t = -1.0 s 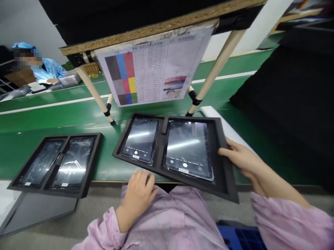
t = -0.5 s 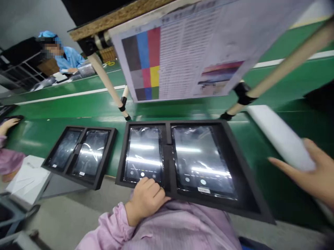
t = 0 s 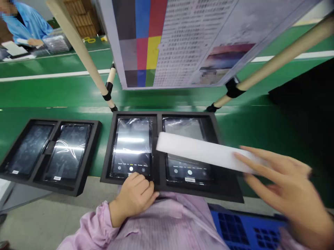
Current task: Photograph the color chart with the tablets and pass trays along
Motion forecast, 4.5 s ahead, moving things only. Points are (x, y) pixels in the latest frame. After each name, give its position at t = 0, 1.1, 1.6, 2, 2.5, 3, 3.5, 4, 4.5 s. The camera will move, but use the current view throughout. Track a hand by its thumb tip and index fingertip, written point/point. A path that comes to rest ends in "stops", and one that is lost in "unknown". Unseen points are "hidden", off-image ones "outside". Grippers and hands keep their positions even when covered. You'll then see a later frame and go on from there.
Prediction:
white foam strip: hidden (197, 147) (204, 146) (230, 150) (263, 156) stops
black tablet: (133, 147) (133, 147) (133, 147) (133, 147) (133, 147) (133, 147) (142, 152) (145, 155) (169, 144)
left hand: (156, 191)/(153, 187) (193, 191)/(195, 174) (145, 188)/(149, 174) (142, 183)/(142, 171) (121, 179)/(111, 161) (125, 167)/(115, 156) (126, 156)/(126, 145) (101, 187)/(102, 158) (157, 181)/(100, 160)

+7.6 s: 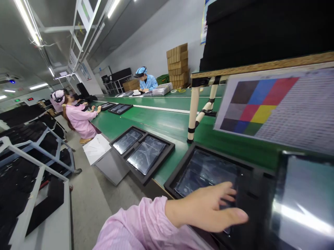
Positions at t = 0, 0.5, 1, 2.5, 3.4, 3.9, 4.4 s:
black tablet: hidden (289, 182) (281, 182) (280, 220) outside outside outside
left hand: (264, 231)/(239, 185) outside/(211, 163) (255, 224)/(205, 165) (244, 201)/(227, 179) (288, 231)/(273, 211) (206, 185)/(209, 180) (208, 190)/(209, 182)

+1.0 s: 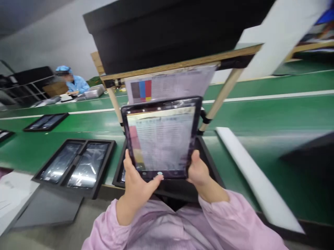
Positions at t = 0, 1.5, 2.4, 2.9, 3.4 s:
black tablet: (162, 140) (163, 161) (186, 170) (186, 163) (186, 163)
left hand: (156, 172)/(125, 151) (150, 162)/(144, 152) (171, 164)/(167, 156) (138, 163)/(139, 158) (141, 165)/(141, 159)
right hand: (194, 149)/(169, 148) (233, 165)/(217, 130) (214, 161)/(202, 157) (198, 160)/(189, 155) (208, 166)/(199, 165)

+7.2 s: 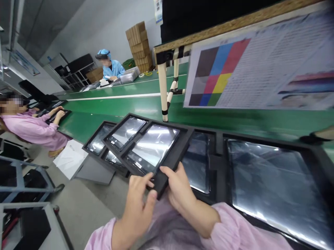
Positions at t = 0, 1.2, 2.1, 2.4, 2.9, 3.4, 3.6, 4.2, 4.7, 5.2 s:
white foam strip: outside outside outside outside outside (331, 190) (309, 184) (331, 193) outside outside
black foam tray: (142, 142) (220, 169) (229, 171) stops
black tablet: (125, 133) (188, 154) (191, 156) stops
black tablet: (152, 147) (277, 185) (291, 186) (298, 186) stops
left hand: (145, 184)/(146, 171) (162, 152)/(161, 144) (165, 155)/(162, 146) (167, 159)/(168, 147) (184, 184)/(188, 174) (234, 211)/(243, 206) (299, 238)/(310, 222) (200, 193)/(206, 182) (201, 193)/(206, 184) (181, 178)/(171, 158)
right hand: (161, 165)/(168, 159) outside outside outside outside outside outside outside outside outside

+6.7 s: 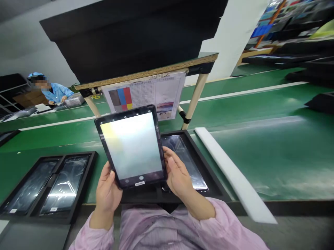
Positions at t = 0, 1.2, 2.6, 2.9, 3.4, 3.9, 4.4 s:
black tablet: (132, 148) (139, 146) (135, 167) (134, 190) stops
black tablet: (184, 161) (184, 161) (184, 161) (177, 162) (150, 147) (144, 143) (143, 144)
left hand: (113, 169)/(112, 160) (111, 168)/(112, 154) (114, 161)/(113, 156) (121, 171)/(123, 163) (143, 178)/(120, 157) (145, 175)/(113, 158) (146, 174)/(113, 159)
right hand: (169, 156)/(160, 148) (170, 153)/(158, 145) (194, 165)/(197, 168) (185, 159)/(190, 146) (169, 173)/(176, 140) (172, 148)/(156, 150) (172, 149)/(156, 151)

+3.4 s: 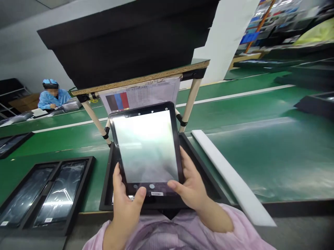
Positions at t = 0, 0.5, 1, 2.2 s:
black tablet: (147, 151) (137, 150) (137, 151) (155, 174)
left hand: (140, 184)/(118, 163) (143, 181)/(110, 164) (144, 179)/(110, 165) (118, 178)/(117, 166)
right hand: (167, 178)/(173, 144) (169, 152)/(153, 154) (169, 154)/(153, 155) (172, 163)/(171, 131)

